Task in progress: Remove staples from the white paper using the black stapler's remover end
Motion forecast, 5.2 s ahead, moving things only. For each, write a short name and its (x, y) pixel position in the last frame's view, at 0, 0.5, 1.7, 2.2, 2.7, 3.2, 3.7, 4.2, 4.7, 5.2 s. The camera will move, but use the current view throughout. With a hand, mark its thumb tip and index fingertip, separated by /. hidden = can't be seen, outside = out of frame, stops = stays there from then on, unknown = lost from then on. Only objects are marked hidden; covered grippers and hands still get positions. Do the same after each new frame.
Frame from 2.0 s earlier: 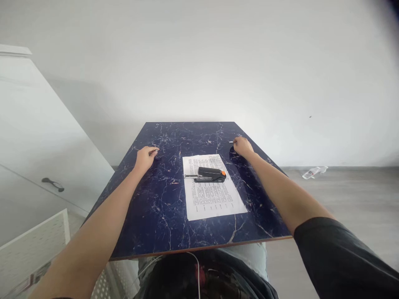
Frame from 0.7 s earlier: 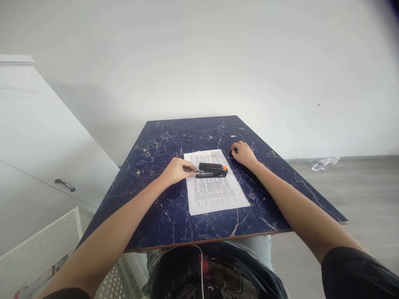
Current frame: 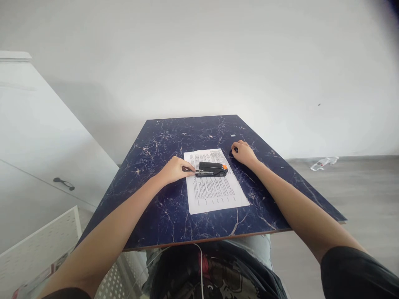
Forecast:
black stapler with orange button: (211, 169) (211, 169) (207, 169) (239, 166) (258, 166) (198, 180) (239, 157) (236, 167) (230, 166) (224, 167)
white printed paper sheets: (214, 182) (214, 182) (213, 183) (243, 179) (263, 179) (205, 195) (201, 191) (200, 191) (200, 191) (202, 193)
left hand: (194, 174)/(197, 171) (184, 171)/(191, 169) (174, 153)/(174, 150) (168, 153)/(162, 149) (168, 153)/(162, 149) (188, 162)/(186, 158) (188, 160)/(185, 156) stops
right hand: (234, 150)/(231, 150) (225, 152)/(222, 151) (206, 178)/(201, 166) (237, 174)/(236, 166) (255, 173)/(254, 165) (200, 188)/(199, 180) (236, 163)/(240, 159) (230, 157)/(230, 163) (223, 154)/(229, 166) (219, 154)/(228, 167)

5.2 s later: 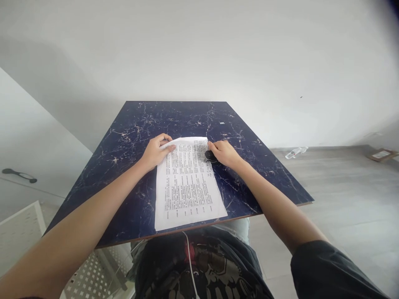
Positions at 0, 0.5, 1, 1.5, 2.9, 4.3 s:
black stapler with orange button: (211, 155) (210, 155) (207, 156) (205, 156) (227, 146) (238, 151)
white printed paper sheets: (188, 182) (189, 182) (189, 183) (190, 183) (188, 183) (239, 166)
left hand: (175, 147)/(172, 144) (176, 147)/(173, 144) (176, 147)/(173, 145) (177, 148)/(174, 146) (174, 151)/(175, 146) (153, 139)/(156, 141)
right hand: (207, 142)/(215, 155) (206, 142)/(214, 155) (208, 142)/(210, 157) (207, 144)/(210, 155) (231, 128)/(232, 141) (236, 137)/(231, 139)

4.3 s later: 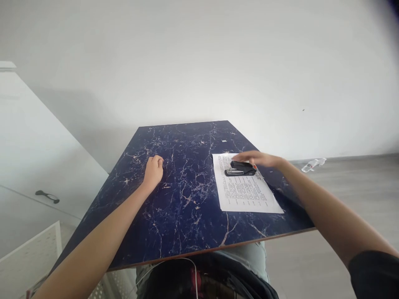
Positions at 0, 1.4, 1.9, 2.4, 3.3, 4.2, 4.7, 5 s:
black stapler with orange button: (241, 169) (160, 177) (151, 179) (201, 176) (200, 176) (197, 165) (198, 162) (198, 178)
white printed paper sheets: (243, 184) (158, 196) (152, 197) (205, 193) stops
left hand: (160, 160)/(163, 162) (118, 158)/(122, 157) (121, 158)/(125, 157) (137, 152)/(141, 153) (172, 161)/(178, 164) (174, 157)/(178, 162) (179, 161)/(179, 161) (171, 154)/(168, 152)
right hand: (236, 155)/(233, 157) (144, 160)/(148, 150) (149, 174)/(137, 173) (194, 178)/(181, 169) (210, 158)/(211, 165) (204, 166)/(197, 163) (206, 163)/(203, 160) (202, 183)/(202, 177)

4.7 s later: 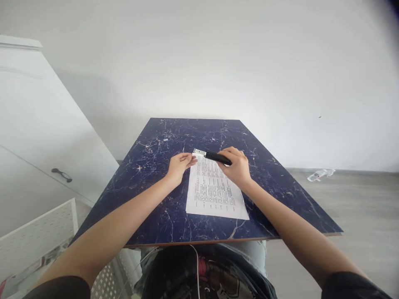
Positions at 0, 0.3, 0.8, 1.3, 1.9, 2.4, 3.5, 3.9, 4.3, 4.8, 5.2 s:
black stapler with orange button: (214, 157) (213, 172) (220, 173) stops
left hand: (193, 154)/(193, 155) (189, 146)/(185, 144) (211, 168)/(206, 156) (186, 146)/(186, 148) (166, 145)/(168, 142) (170, 154)/(173, 155) (201, 177)/(205, 173) (201, 178)/(204, 173) (200, 178)/(204, 174) (197, 180)/(203, 177) (189, 178)/(200, 175)
right hand: (220, 160)/(217, 156) (214, 179)/(215, 172) (208, 171)/(201, 170) (228, 146)/(228, 146) (234, 145)/(232, 140) (233, 152)/(232, 148) stops

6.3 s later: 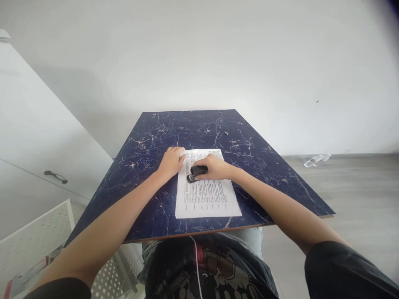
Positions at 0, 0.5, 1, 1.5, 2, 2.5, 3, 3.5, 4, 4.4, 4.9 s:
black stapler with orange button: (198, 173) (194, 176) (206, 158) (226, 156) (224, 158) (222, 160) (215, 158) (217, 156) (218, 160) (217, 160) (215, 159)
white printed paper sheets: (206, 184) (203, 187) (195, 181) (191, 179) (192, 181) (193, 182) (196, 182) (196, 181) (195, 177) (194, 175) (192, 170)
left hand: (185, 155)/(186, 151) (184, 157)/(185, 155) (177, 152)/(179, 146) (175, 147)/(180, 146) (177, 149)/(183, 147) (176, 150)/(183, 148) (178, 150)/(185, 149) (178, 150)/(184, 149) (176, 149)/(182, 147) (178, 153)/(182, 150) (179, 155)/(183, 153)
right hand: (196, 178)/(197, 175) (193, 182)/(195, 178) (203, 163)/(205, 160) (221, 163)/(228, 162) unknown

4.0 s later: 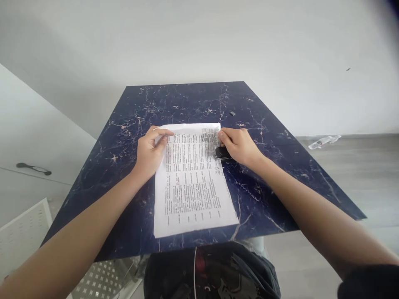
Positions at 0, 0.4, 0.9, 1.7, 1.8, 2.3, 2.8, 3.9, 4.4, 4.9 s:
black stapler with orange button: (223, 153) (226, 160) (228, 159) (225, 162) (225, 162) (218, 165) (227, 157) (188, 149) (192, 155) (228, 151)
white printed paper sheets: (193, 179) (191, 187) (191, 186) (190, 184) (190, 184) (190, 185) (194, 185) (190, 175) (191, 175) (226, 168)
left hand: (166, 138)/(174, 136) (170, 143)/(176, 139) (171, 146)/(177, 142) (171, 145)/(177, 141) (171, 144)/(177, 141) (170, 146)/(177, 142) (170, 143)/(178, 140) (173, 144)/(175, 135) (167, 140)/(170, 133) (161, 136)/(165, 133)
right hand: (220, 133)/(225, 145) (219, 132)/(224, 147) (215, 130)/(219, 145) (213, 138)/(217, 149) (212, 139)/(217, 149) (211, 144)/(213, 152) (219, 133)/(226, 143) (189, 158)/(185, 151) (199, 170)/(188, 149) (235, 165)/(229, 154)

